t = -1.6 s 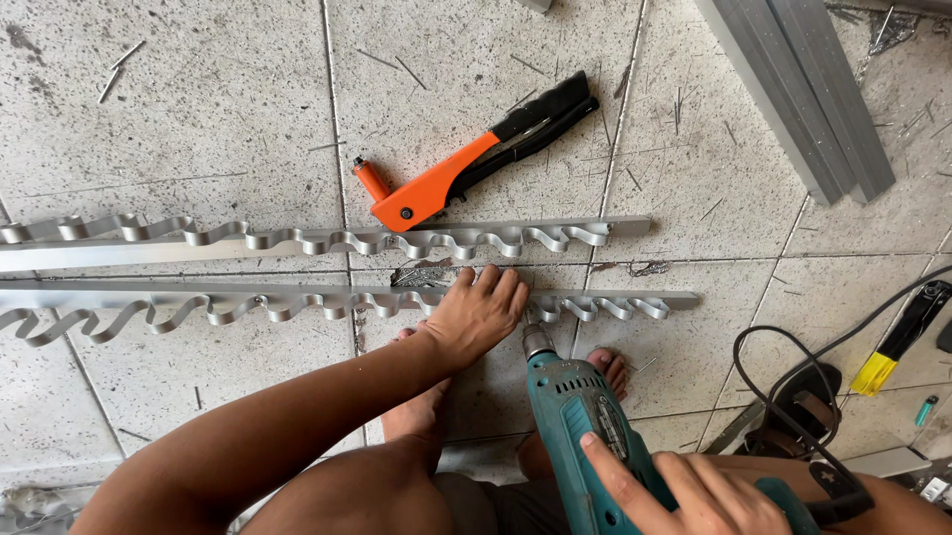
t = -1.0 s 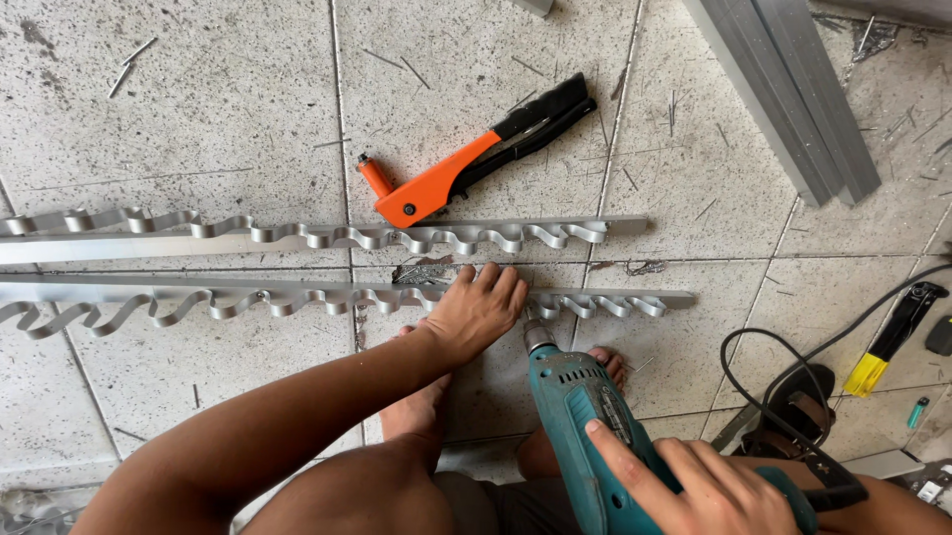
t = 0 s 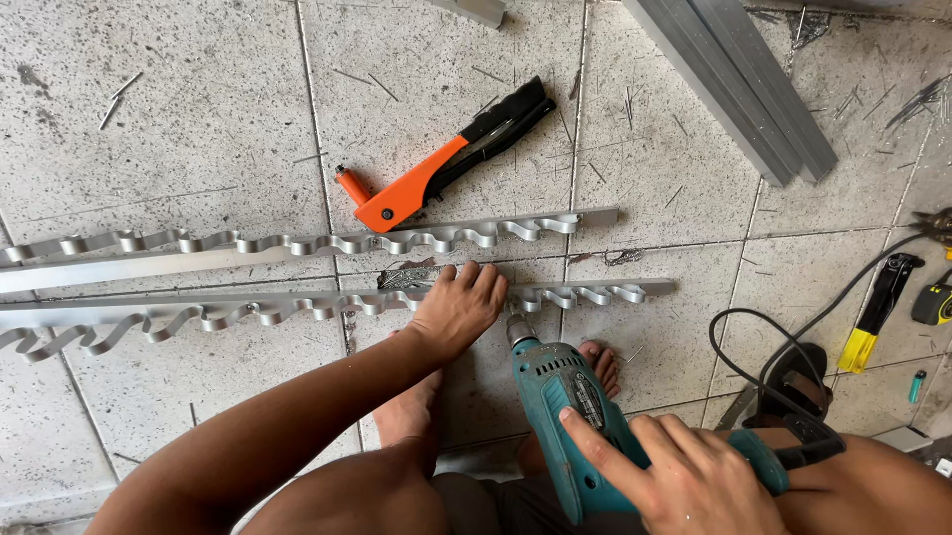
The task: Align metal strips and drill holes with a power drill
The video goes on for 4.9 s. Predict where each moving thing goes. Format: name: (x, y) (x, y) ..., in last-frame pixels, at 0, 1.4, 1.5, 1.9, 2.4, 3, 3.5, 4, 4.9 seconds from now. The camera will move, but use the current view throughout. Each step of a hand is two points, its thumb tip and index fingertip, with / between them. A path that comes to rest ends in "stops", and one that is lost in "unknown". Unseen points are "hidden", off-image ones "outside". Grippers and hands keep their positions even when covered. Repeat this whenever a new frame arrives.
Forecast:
teal corded power drill: (577, 428) (596, 413) (603, 412) (672, 397) (619, 420) (603, 410) (609, 423) (592, 429) (645, 409)
aluminum bar with wavy strip: (302, 303) (323, 303) (322, 298) (328, 303) (328, 303) (328, 303) (328, 303) (334, 310) (354, 309)
left hand: (488, 290)/(490, 291) (486, 293)/(485, 293) (486, 291)/(485, 295) (554, 324)/(528, 301) (625, 313)/(607, 351) (599, 312)/(597, 339) (485, 316)/(490, 275) (475, 311)/(481, 309) (501, 299)/(509, 294)
right hand: (593, 492)/(567, 408) (661, 429)/(577, 408) (623, 443)/(588, 409) (746, 457)/(724, 407) (622, 458)/(620, 440) (613, 494)/(612, 417) (616, 480)/(619, 402) (611, 467)/(593, 411) (705, 488)/(689, 401)

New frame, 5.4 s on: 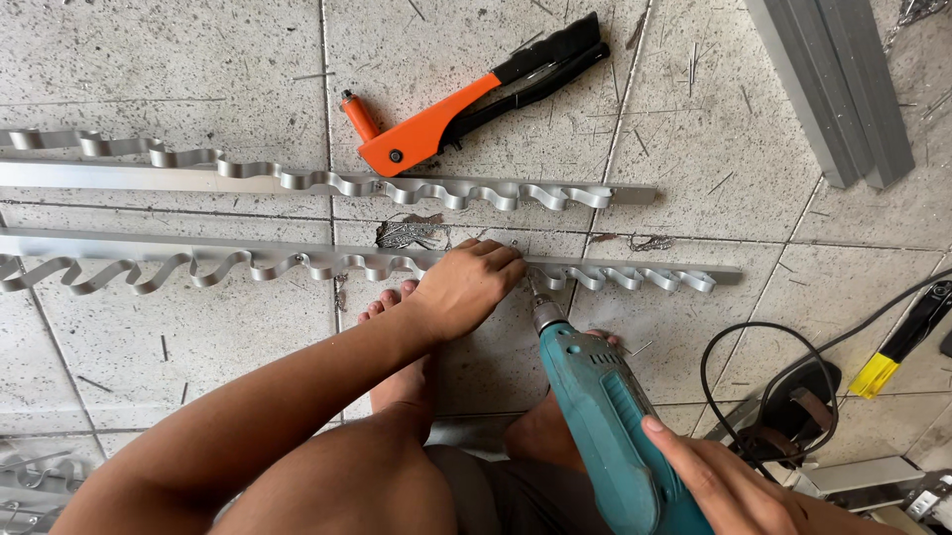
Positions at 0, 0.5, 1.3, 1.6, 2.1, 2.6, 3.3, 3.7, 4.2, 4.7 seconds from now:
teal corded power drill: (613, 428) (607, 419) (608, 413) (592, 414) (592, 403) (595, 407) (592, 420) (610, 426) (622, 426) (598, 418)
right hand: (658, 524)/(646, 423) (652, 501)/(645, 418) (670, 493)/(644, 397) (572, 483)/(589, 394) (635, 441)/(591, 397) (618, 454)/(593, 389) (627, 520)/(594, 408) outside/(617, 402) (693, 490)/(659, 420) (682, 467)/(629, 411)

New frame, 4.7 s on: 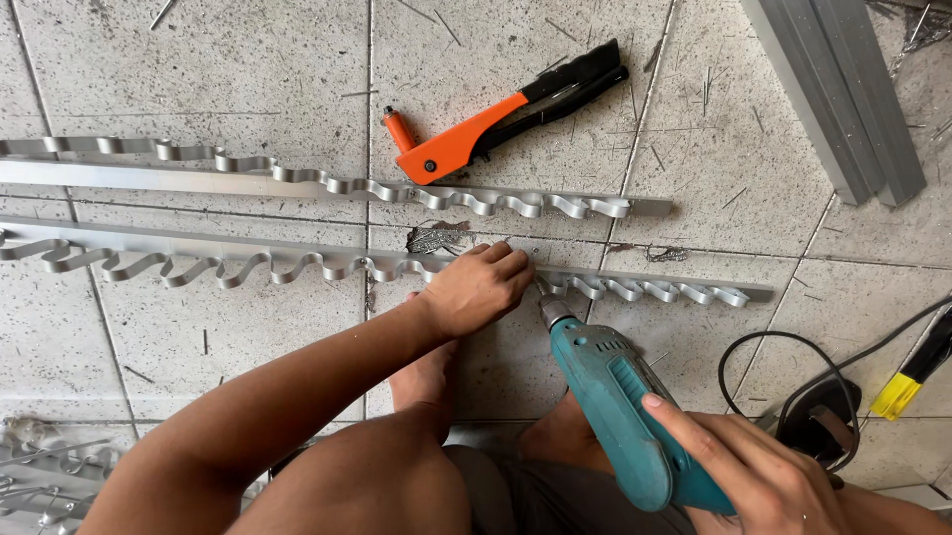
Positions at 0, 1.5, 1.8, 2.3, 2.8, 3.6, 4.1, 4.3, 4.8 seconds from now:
teal corded power drill: (622, 409) (618, 400) (610, 396) (589, 406) (592, 404) (641, 416) (605, 419) stops
left hand: (522, 279)/(518, 280) (523, 276)/(519, 277) (516, 268)/(516, 268) (518, 266)/(513, 272) (518, 264)/(511, 272) (527, 287)/(523, 279) (515, 311)/(508, 282) stops
right hand: (705, 457)/(653, 400) (683, 464)/(641, 385) (697, 480)/(625, 359) (673, 467)/(587, 378) (675, 502)/(581, 385) (696, 489)/(676, 407) (691, 457)/(640, 409) (691, 453)/(640, 407) (698, 466)/(632, 400)

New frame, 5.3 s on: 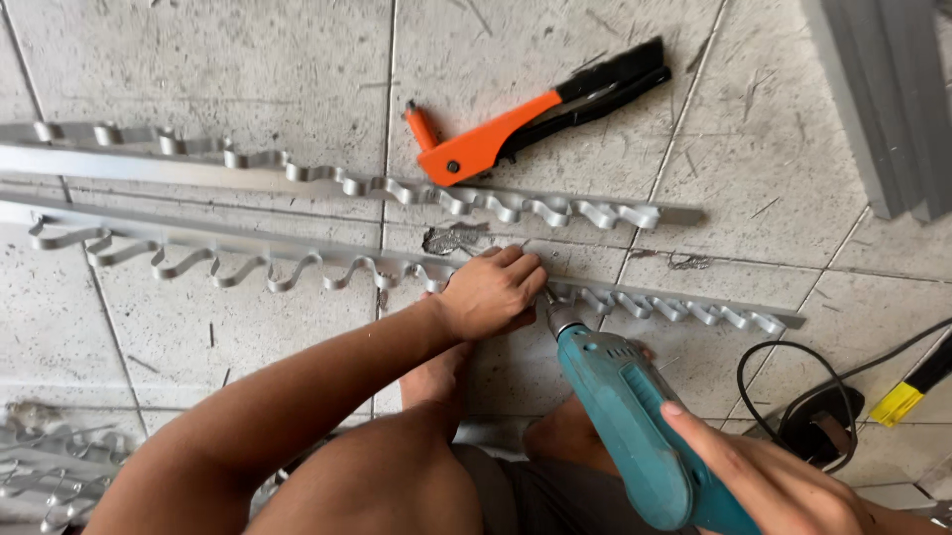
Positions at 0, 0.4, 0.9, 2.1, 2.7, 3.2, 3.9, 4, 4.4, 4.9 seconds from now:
teal corded power drill: (637, 424) (630, 426) (606, 436) (595, 449) (632, 442) (702, 436) (736, 415) (732, 415) (734, 443) (689, 444)
aluminum bar with wavy strip: (402, 267) (398, 266) (404, 265) (403, 268) (409, 268) (446, 275) (522, 327) (522, 327) (522, 327) (486, 275)
left hand: (528, 304)/(529, 284) (530, 297)/(527, 283) (533, 270)/(525, 279) (531, 272)/(524, 279) (535, 276)/(526, 275) (522, 288)/(529, 284) (818, 251)/(771, 290) (872, 257)/(786, 293) (809, 275)/(772, 321) (545, 304)/(557, 266)
right hand: (690, 511)/(667, 410) (703, 503)/(667, 420) (614, 530)/(620, 405) (690, 498)/(592, 423) outside/(646, 416) outside/(753, 427) (708, 527)/(724, 478) (722, 454)/(704, 472) (778, 506)/(755, 499) (755, 514)/(736, 435)

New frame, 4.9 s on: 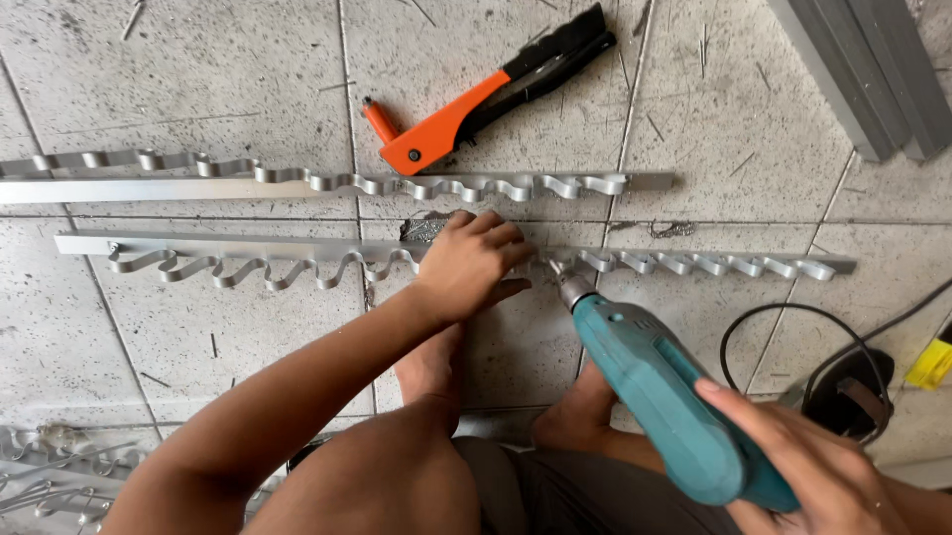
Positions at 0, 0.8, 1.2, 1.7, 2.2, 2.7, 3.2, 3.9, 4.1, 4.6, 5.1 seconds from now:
teal corded power drill: (665, 398) (630, 383) (625, 387) (615, 397) (594, 405) (599, 397) (597, 394) (598, 396) (595, 396) (597, 388) (683, 365)
aluminum bar with wavy strip: (455, 257) (450, 255) (446, 257) (448, 254) (453, 251) (450, 247) (451, 248) (447, 251) (447, 250) (441, 253) (491, 258)
left hand: (526, 284)/(533, 246) (521, 279)/(509, 262) (518, 281)/(509, 262) (519, 274)/(509, 264) (512, 248)/(512, 254) (515, 249)/(513, 255) (514, 247)/(515, 254) (518, 246)/(516, 253) (518, 245)/(516, 252) (521, 249)/(515, 253) (515, 271)/(534, 245)
right hand: (741, 465)/(707, 382) (695, 433)/(663, 365) (701, 432)/(658, 369) (690, 496)/(632, 383) (581, 493)/(585, 380) (592, 519)/(592, 374) (590, 532)/(589, 368) (676, 493)/(590, 371) (687, 496)/(586, 373) (678, 496)/(588, 362) (765, 446)/(722, 343)

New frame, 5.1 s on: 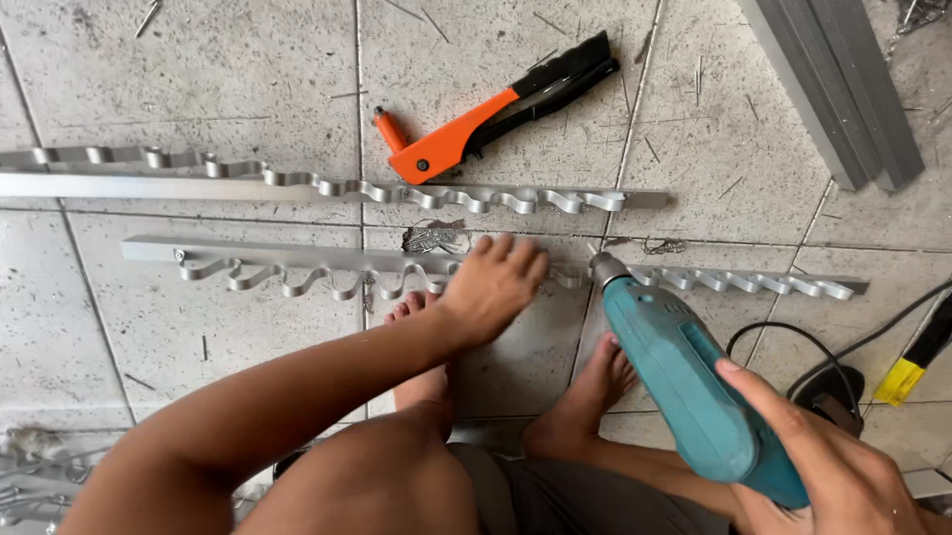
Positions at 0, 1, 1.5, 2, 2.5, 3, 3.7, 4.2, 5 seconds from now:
teal corded power drill: (684, 379) (659, 397) (660, 396) (650, 400) (629, 389) (629, 396) (671, 387) (676, 386) (622, 405)
aluminum bar with wavy strip: (495, 270) (516, 271) (515, 273) (517, 272) (518, 272) (515, 271) (542, 272) (564, 272) (562, 274)
left hand: (516, 283)/(536, 259) (538, 282)/(536, 284) (542, 282)/(534, 283) (539, 272)/(538, 271) (536, 272)/(535, 273) (536, 269)/(535, 273) (555, 275)/(557, 271) (530, 290)/(525, 270) (519, 279)/(513, 282)
right hand: (761, 458)/(722, 358) (748, 451)/(696, 382) (731, 456)/(699, 381) (693, 481)/(664, 375) (619, 471)/(634, 366) (681, 466)/(636, 365) (721, 483)/(689, 363) (766, 466)/(709, 369) (705, 449)/(664, 388)

